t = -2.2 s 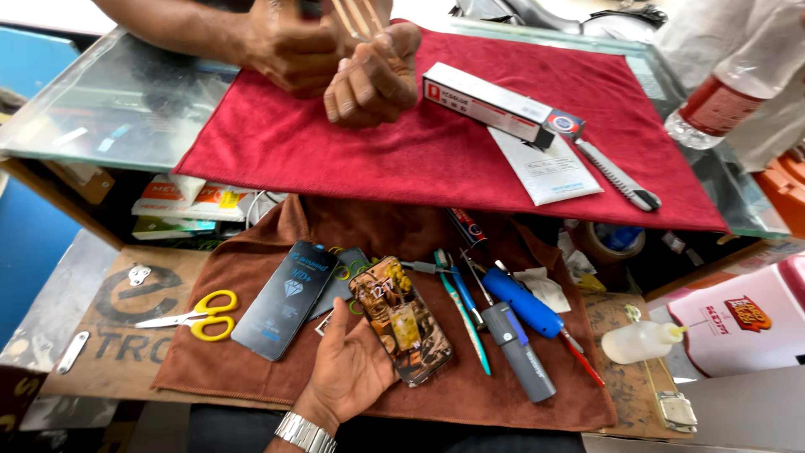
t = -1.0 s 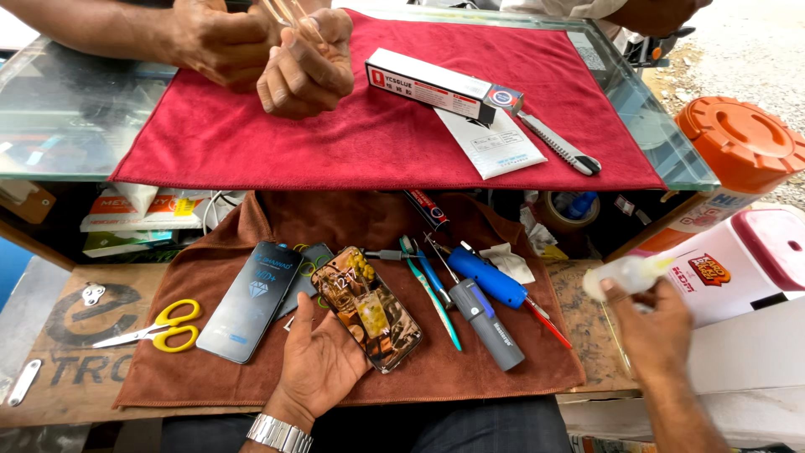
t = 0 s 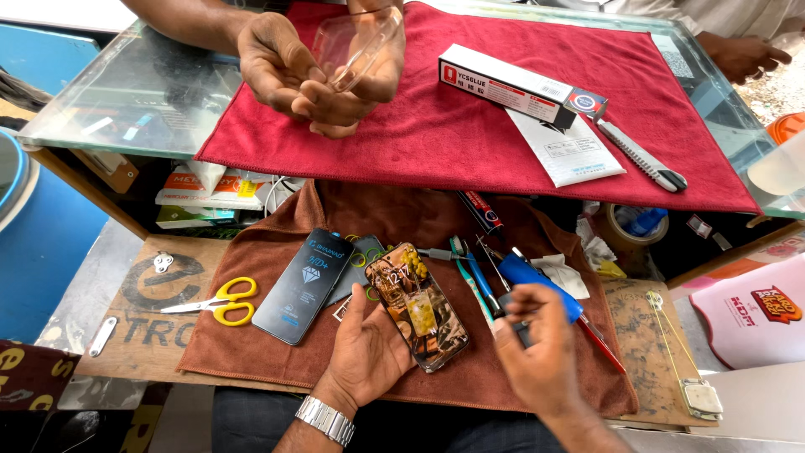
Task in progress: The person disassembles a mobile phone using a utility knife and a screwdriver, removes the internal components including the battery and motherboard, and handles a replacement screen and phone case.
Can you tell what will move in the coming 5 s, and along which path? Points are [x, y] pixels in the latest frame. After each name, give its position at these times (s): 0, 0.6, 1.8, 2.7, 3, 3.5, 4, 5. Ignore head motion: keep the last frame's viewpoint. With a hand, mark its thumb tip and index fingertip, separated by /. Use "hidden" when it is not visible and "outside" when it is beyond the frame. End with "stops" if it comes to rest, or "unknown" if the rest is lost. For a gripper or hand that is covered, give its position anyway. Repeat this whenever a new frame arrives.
black smartphone with picture lock screen: [416, 307] [419, 319] [431, 308] [430, 332] [442, 323] [472, 329] stops
opened phone with printed screen protector: [302, 286] [302, 286] [302, 286] [307, 266] [377, 292] [418, 323] [409, 330] [409, 330]
left hand: [352, 282]/[424, 283] [372, 288]/[430, 296] [381, 293]/[407, 294] [326, 284]/[279, 218] [386, 325]/[352, 244] [405, 315]/[385, 279] [317, 305]/[311, 293] [336, 301]/[343, 291]
right hand: [498, 322]/[518, 288] [435, 326]/[438, 290] [428, 354]/[462, 295] [434, 367]/[458, 310] [436, 356]/[468, 303] [457, 348]/[490, 304] stops

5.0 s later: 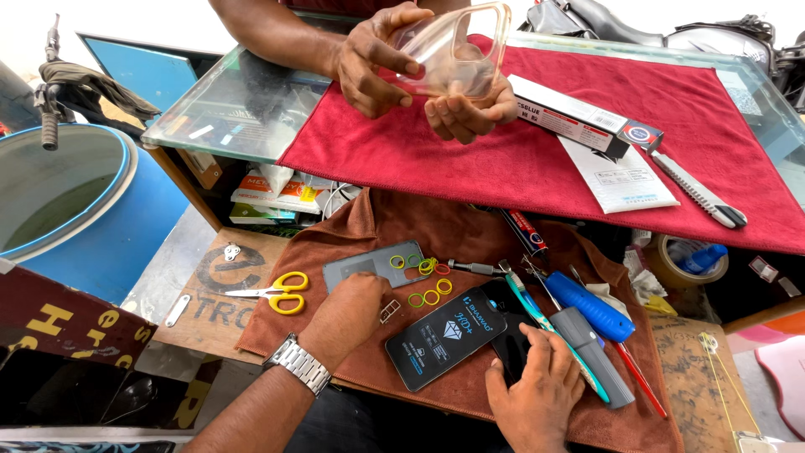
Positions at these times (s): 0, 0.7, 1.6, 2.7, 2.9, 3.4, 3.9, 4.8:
small SIM card tray: [389, 311] [389, 311] [367, 287] hidden hidden hidden [331, 304] [331, 304]
left hand: [378, 305]/[386, 296] [363, 285]/[370, 278] [377, 299]/[373, 287] [358, 273]/[363, 269] [366, 284]/[371, 281] [369, 288]/[368, 291] [402, 320]/[397, 318] [369, 306]/[351, 239]

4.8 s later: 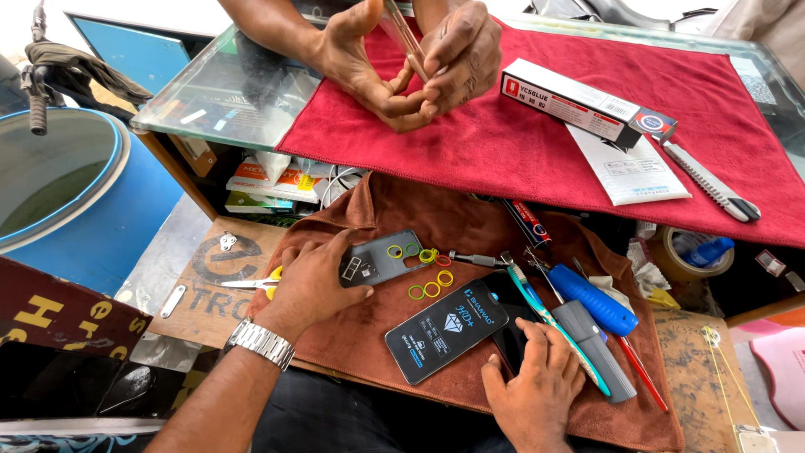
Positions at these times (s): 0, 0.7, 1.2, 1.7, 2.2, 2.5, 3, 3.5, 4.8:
grey phone back cover: [376, 260] [360, 281] [354, 284] [355, 284] [355, 273] [372, 260] [529, 209] [532, 145] [494, 151]
yellow-handled scissors: [262, 283] [262, 283] [262, 283] [262, 283] [262, 283] [262, 283] hidden hidden [286, 290]
left hand: [367, 298]/[349, 229] [361, 324]/[335, 252] [351, 326]/[324, 258] [360, 322]/[329, 248] [358, 315]/[324, 232] [369, 307]/[335, 213] [498, 258]/[472, 157] [495, 177]/[494, 97] [292, 311]/[294, 268]

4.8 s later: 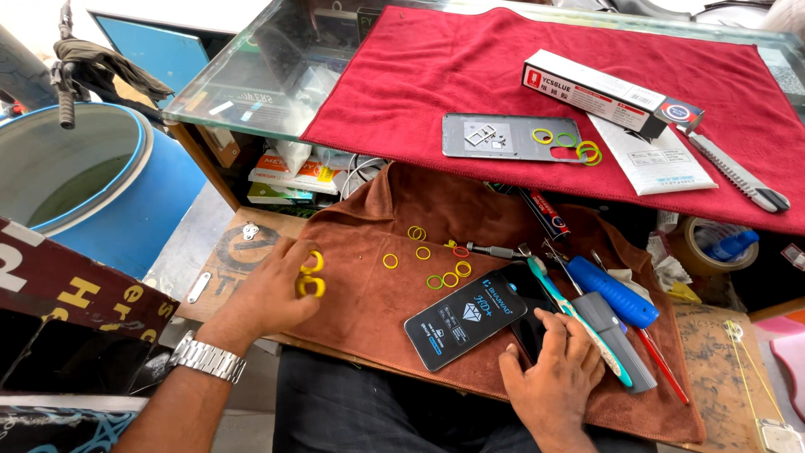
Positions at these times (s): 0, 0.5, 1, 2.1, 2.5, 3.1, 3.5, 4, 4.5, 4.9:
opened phone with printed screen protector: [464, 321] [464, 321] [464, 321] [464, 321] [464, 321] [489, 303] [430, 303] [431, 299] [444, 310] [444, 311]
yellow-handled scissors: [306, 276] [315, 301] [315, 301] [381, 161] [370, 120] stops
left hand: [311, 296]/[313, 255] [363, 265]/[354, 259] [482, 177]/[469, 180] [400, 201]/[387, 120] [402, 164]/[397, 116] [488, 336]/[470, 266] [412, 286]/[425, 267] [439, 292]/[420, 259] [450, 295]/[427, 256] [433, 292]/[416, 256]
right hand: [510, 350]/[541, 313] [509, 354]/[540, 317] [514, 358]/[544, 314] [513, 353]/[543, 315] [513, 350]/[546, 314] [520, 348]/[551, 311] [516, 359]/[538, 313] [462, 327]/[482, 292] [499, 337]/[512, 312] [509, 352]/[523, 333]

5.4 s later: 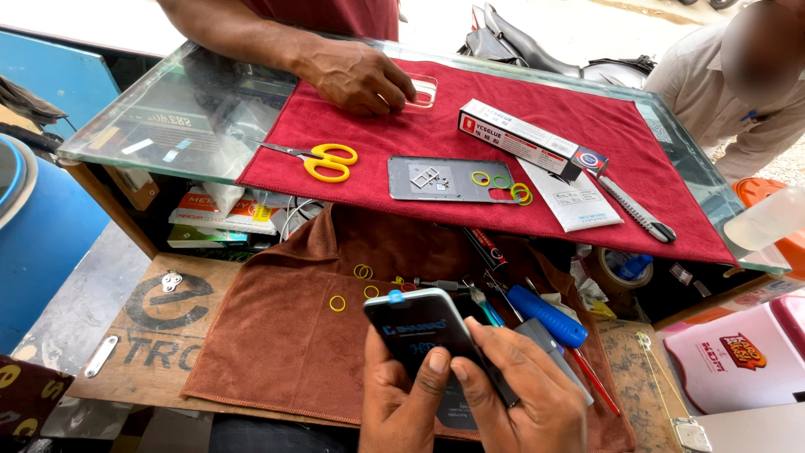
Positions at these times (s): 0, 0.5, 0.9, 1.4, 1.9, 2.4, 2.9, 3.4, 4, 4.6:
opened phone with printed screen protector: [434, 356] [487, 356] [485, 355] [459, 329] [393, 335] [400, 357] [415, 355] [409, 364] stops
left hand: [443, 348]/[422, 304] [493, 395]/[473, 311] [484, 399]/[478, 320] [430, 340]/[432, 308] [376, 315]/[403, 302] [413, 390]/[423, 330] [423, 393]/[431, 314] [411, 330]/[422, 298] [404, 315]/[403, 306] [445, 204]/[447, 169]
right hand: [463, 359]/[477, 325] [505, 326]/[473, 315] [503, 323]/[477, 302] [455, 332]/[468, 289] [459, 364]/[465, 332] [472, 347]/[481, 328] [477, 352]/[487, 330] [468, 360]/[479, 332] [477, 356]/[487, 332] [474, 362]/[487, 334]

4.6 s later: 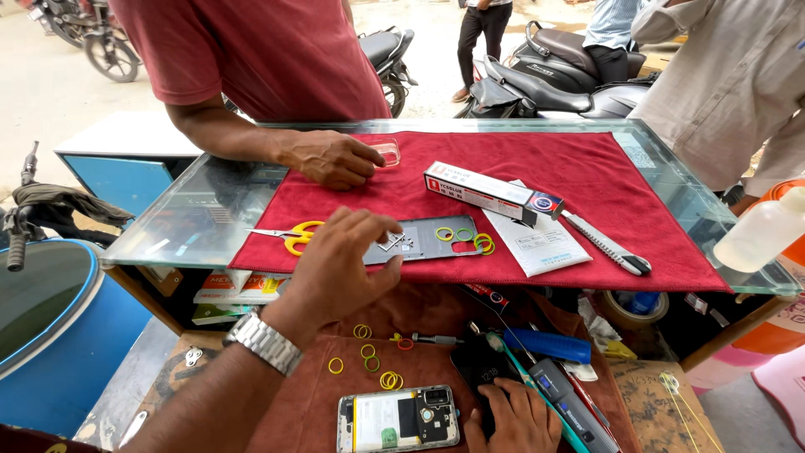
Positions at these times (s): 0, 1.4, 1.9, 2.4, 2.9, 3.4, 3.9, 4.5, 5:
grey phone back cover: [421, 239] [327, 343] [322, 368] [321, 368] [319, 367] [315, 368] [308, 371] stops
small silver precision screwdriver: [436, 338] [427, 337] [428, 338] [388, 370] [393, 352] [412, 344] [391, 368] [396, 340] [426, 346]
left hand: [397, 264]/[393, 233] [304, 393]/[316, 296] [306, 412]/[308, 335] [309, 411]/[310, 345] [309, 411]/[308, 346] [306, 411]/[305, 347] [352, 394]/[351, 359] [368, 376]/[364, 369] [356, 350]/[347, 346]
right hand: [474, 414]/[485, 383] [436, 344]/[425, 323] [435, 350]/[427, 330] [391, 371]/[378, 365] [390, 362]/[381, 357] [396, 361]/[402, 351] [382, 375]/[383, 367] [387, 347]/[389, 340] [419, 350]/[414, 335]

